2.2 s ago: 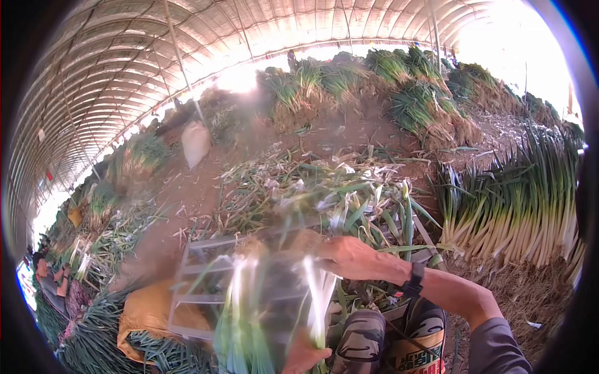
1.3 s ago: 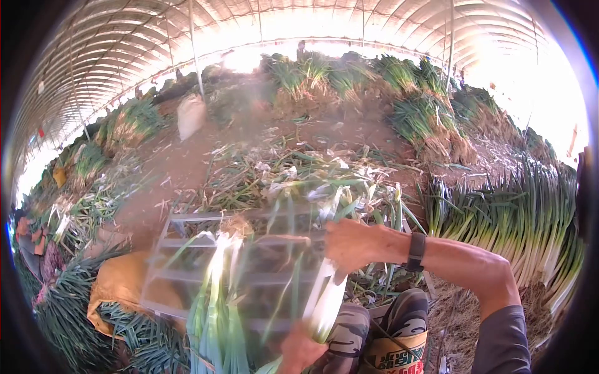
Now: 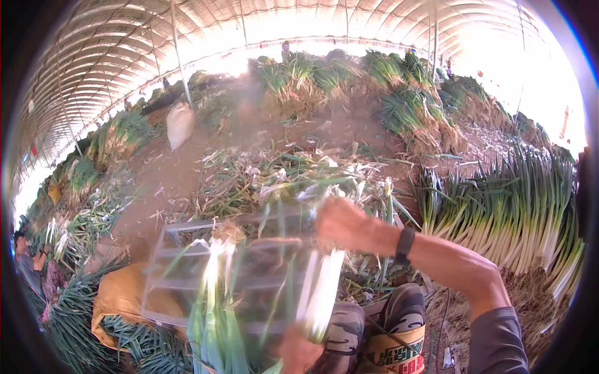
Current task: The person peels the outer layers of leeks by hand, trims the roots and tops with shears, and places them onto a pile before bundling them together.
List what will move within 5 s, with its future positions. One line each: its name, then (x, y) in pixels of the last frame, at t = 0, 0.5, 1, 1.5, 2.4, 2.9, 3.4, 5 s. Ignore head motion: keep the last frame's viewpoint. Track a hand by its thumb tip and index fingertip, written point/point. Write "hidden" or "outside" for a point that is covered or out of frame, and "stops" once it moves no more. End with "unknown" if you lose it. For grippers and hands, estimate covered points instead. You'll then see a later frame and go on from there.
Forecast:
bunch of leeks: (315, 323) (309, 319) (310, 319) (235, 311) (213, 290) (202, 295) (146, 261) hidden
left hand: (318, 342)/(295, 321) (319, 340)/(300, 321) (322, 336)/(298, 321) (260, 341)/(253, 321) (233, 296)/(211, 261) (213, 288)/(192, 263) (127, 215)/(119, 213) unknown
right hand: (335, 223)/(335, 219) (348, 241)/(343, 225) (329, 229)/(330, 223) (367, 230)/(369, 230) (276, 352)/(268, 321) (301, 368)/(304, 363) (337, 199)/(339, 186) unknown

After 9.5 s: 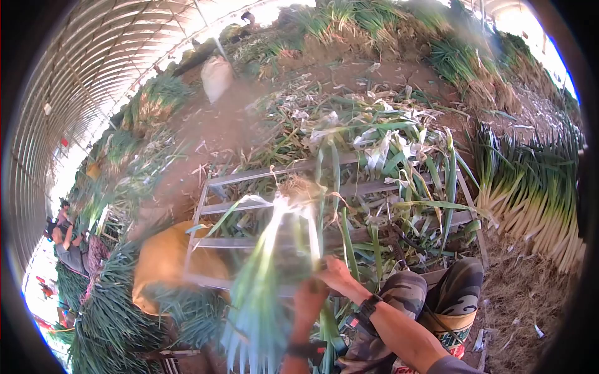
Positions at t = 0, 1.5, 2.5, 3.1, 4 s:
bunch of leeks: (276, 271) (304, 260) (317, 264) (303, 277) (313, 317)
left hand: (325, 287)/(316, 280) (287, 259)/(275, 250) (328, 283)/(319, 267) (318, 297)/(301, 282) (318, 349)/(306, 333)
right hand: (314, 271)/(320, 268) (318, 266)/(314, 267) (308, 270)/(311, 267) (335, 235)/(357, 195) (452, 139)/(450, 132)

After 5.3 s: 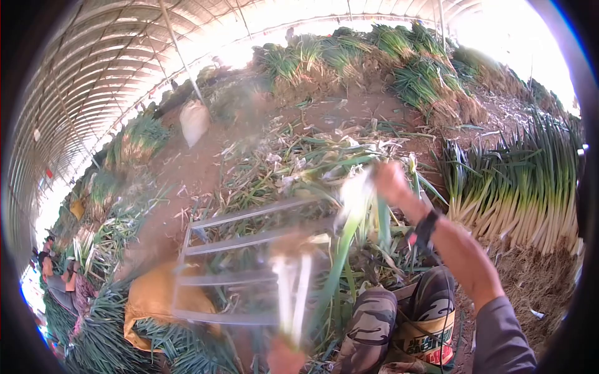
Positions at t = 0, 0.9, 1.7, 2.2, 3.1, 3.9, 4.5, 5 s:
bunch of leeks: (291, 332) (310, 325) (322, 341) (324, 336) (320, 335) (324, 335) (306, 337) (307, 334)
left hand: (302, 350)/(280, 335) (318, 345)/(296, 329) (333, 354)/(303, 337) (327, 352)/(307, 334) (320, 353)/(303, 338) (330, 359)/(303, 340) (310, 353)/(294, 335) (310, 351)/(298, 335)
right hand: (373, 182)/(373, 173) (328, 248)/(329, 246) (336, 277)/(340, 271) (339, 256)/(341, 253) (336, 272)/(341, 265) (354, 251)/(353, 244) (353, 252)/(352, 248) (327, 270)/(325, 267)

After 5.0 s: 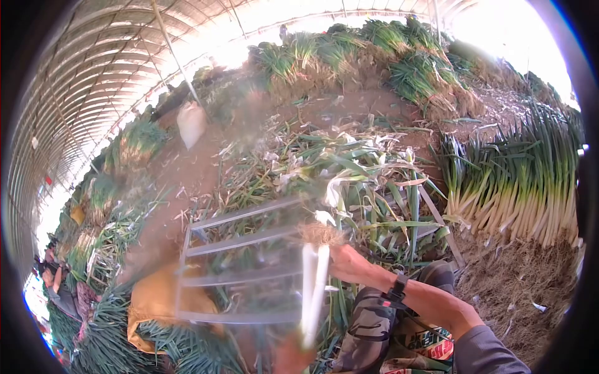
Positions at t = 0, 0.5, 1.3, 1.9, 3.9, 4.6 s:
bunch of leeks: (307, 332) (307, 331) (275, 330) (268, 333) (274, 343) (296, 336)
left hand: (311, 348)/(298, 332) (314, 350)/(299, 330) (286, 347)/(277, 331) (273, 354)/(283, 353) (266, 367)/(276, 367) (293, 364)/(294, 342)
right hand: (325, 267)/(323, 264) (329, 243)/(330, 243) (315, 286)/(307, 275) (339, 231)/(339, 228) (381, 125)/(375, 128) (334, 231)/(334, 225)

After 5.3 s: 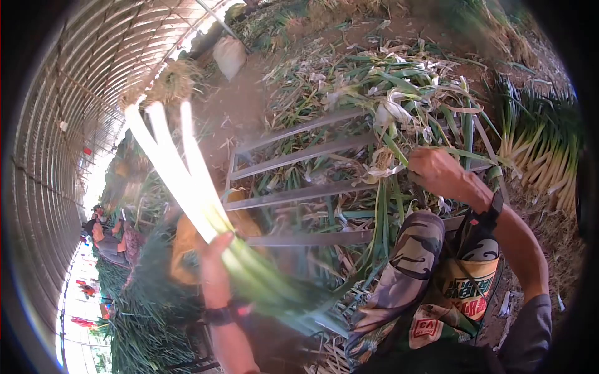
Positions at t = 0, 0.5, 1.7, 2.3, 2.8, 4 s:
bunch of leeks: (220, 234) (163, 204) (156, 190) (334, 233) (371, 252) (371, 256)
left hand: (229, 233)/(226, 219) (142, 175)/(129, 170) (144, 157)/(126, 157) (372, 222)/(371, 192) (400, 267)/(396, 238) (384, 273)/(383, 272)
right hand: (418, 178)/(416, 168) (416, 206)/(405, 194) (421, 147)/(404, 101) (421, 198)/(394, 174) (445, 240)/(432, 221) (443, 246)/(428, 223)

